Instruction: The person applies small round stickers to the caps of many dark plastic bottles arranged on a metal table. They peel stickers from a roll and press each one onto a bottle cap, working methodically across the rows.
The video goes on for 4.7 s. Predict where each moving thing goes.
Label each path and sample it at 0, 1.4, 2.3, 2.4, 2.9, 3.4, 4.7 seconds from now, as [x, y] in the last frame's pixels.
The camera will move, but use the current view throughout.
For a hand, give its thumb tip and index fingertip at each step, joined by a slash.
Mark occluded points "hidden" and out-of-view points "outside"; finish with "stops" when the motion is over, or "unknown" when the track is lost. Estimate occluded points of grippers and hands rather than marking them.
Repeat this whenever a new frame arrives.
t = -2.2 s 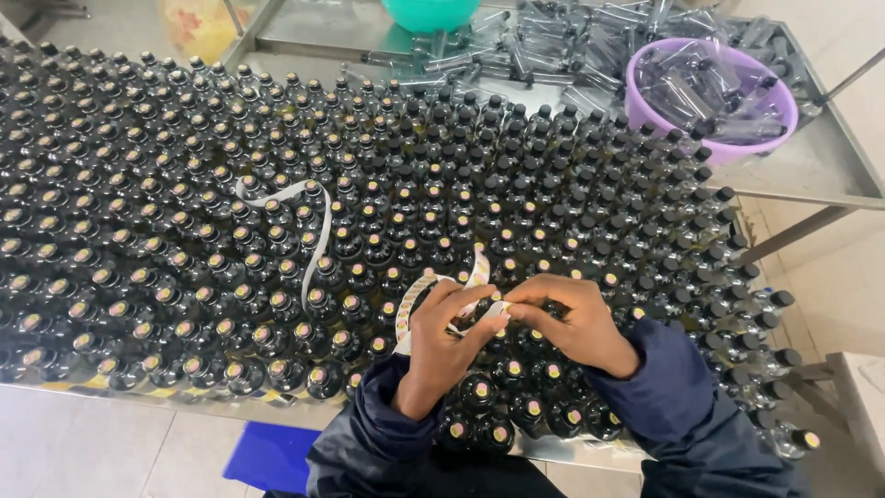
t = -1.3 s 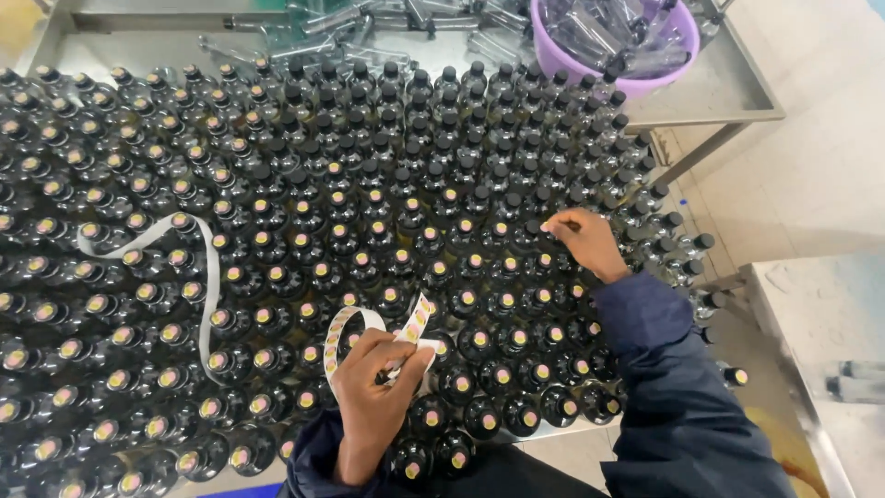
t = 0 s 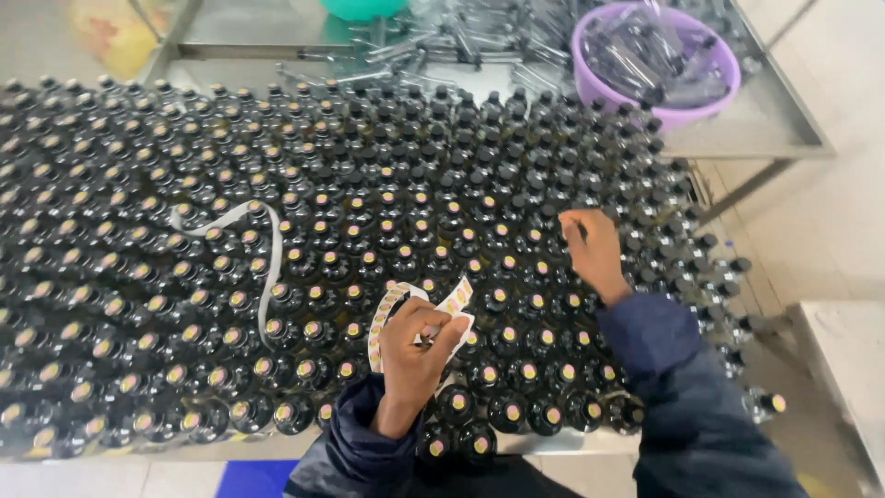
white strip of round stickers: [422, 313] [454, 319] [444, 312] [444, 312] [448, 323] [450, 344] [460, 327]
small round pink-yellow sticker: hidden [612, 244] [611, 264] [612, 263] [614, 257] [623, 281] [623, 281]
small round pink-yellow sticker: hidden hidden hidden hidden hidden [510, 357] [642, 311]
left hand: [462, 326]/[457, 334] [498, 339]/[492, 336] [481, 333]/[477, 327] [480, 333]/[478, 327] [482, 343]/[478, 346] [510, 361]/[496, 369] [500, 352]/[491, 353]
right hand: [562, 218]/[568, 240] [613, 241]/[612, 249] [610, 264]/[610, 269] [612, 263]/[613, 266] [613, 252]/[614, 269] [512, 366]/[499, 345] [643, 307]/[645, 312]

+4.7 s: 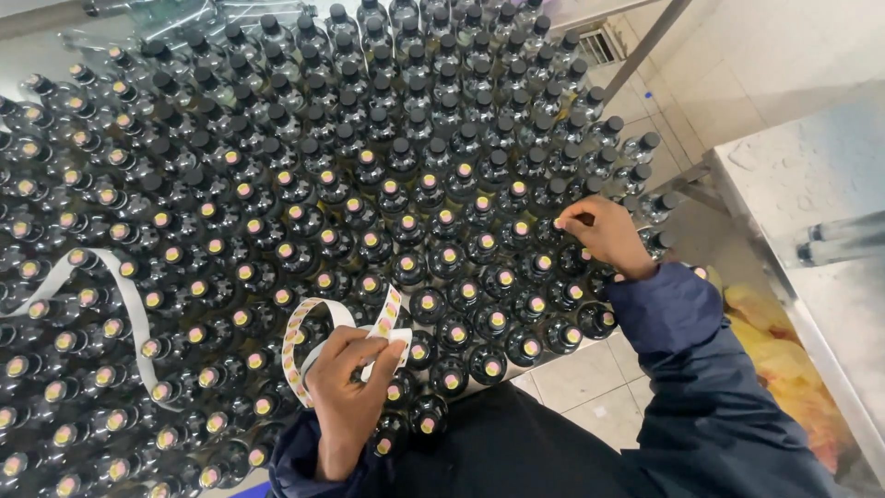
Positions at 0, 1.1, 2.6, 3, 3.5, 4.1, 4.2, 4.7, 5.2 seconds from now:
white strip of round stickers: [348, 336] [346, 355] [365, 361] [364, 349] [370, 355] [380, 378] [378, 378] [392, 372] [301, 368]
small round pink-yellow sticker: [559, 224] [570, 190] [562, 224] [562, 224] [562, 224] [562, 224] [562, 224] [562, 224] hidden
small round pink-yellow sticker: hidden hidden [597, 218] [595, 217] [597, 215] [606, 253] [606, 253] [606, 253] hidden
small round pink-yellow sticker: hidden hidden hidden hidden hidden [457, 380] [461, 379] [508, 337] [560, 184]
left hand: [400, 349]/[394, 349] [392, 370]/[393, 369] [417, 377]/[406, 380] [415, 366]/[406, 365] [422, 375]/[413, 370] [459, 400]/[441, 392] [464, 405]/[446, 365] [474, 379]/[460, 381] [297, 357]/[289, 359]
right hand: [558, 221]/[562, 223] [573, 198]/[571, 192] [602, 216]/[600, 219] [596, 217]/[598, 219] [603, 203]/[606, 206] [471, 387]/[458, 375] [473, 387]/[463, 375] [515, 345]/[514, 345] [566, 180]/[564, 188]

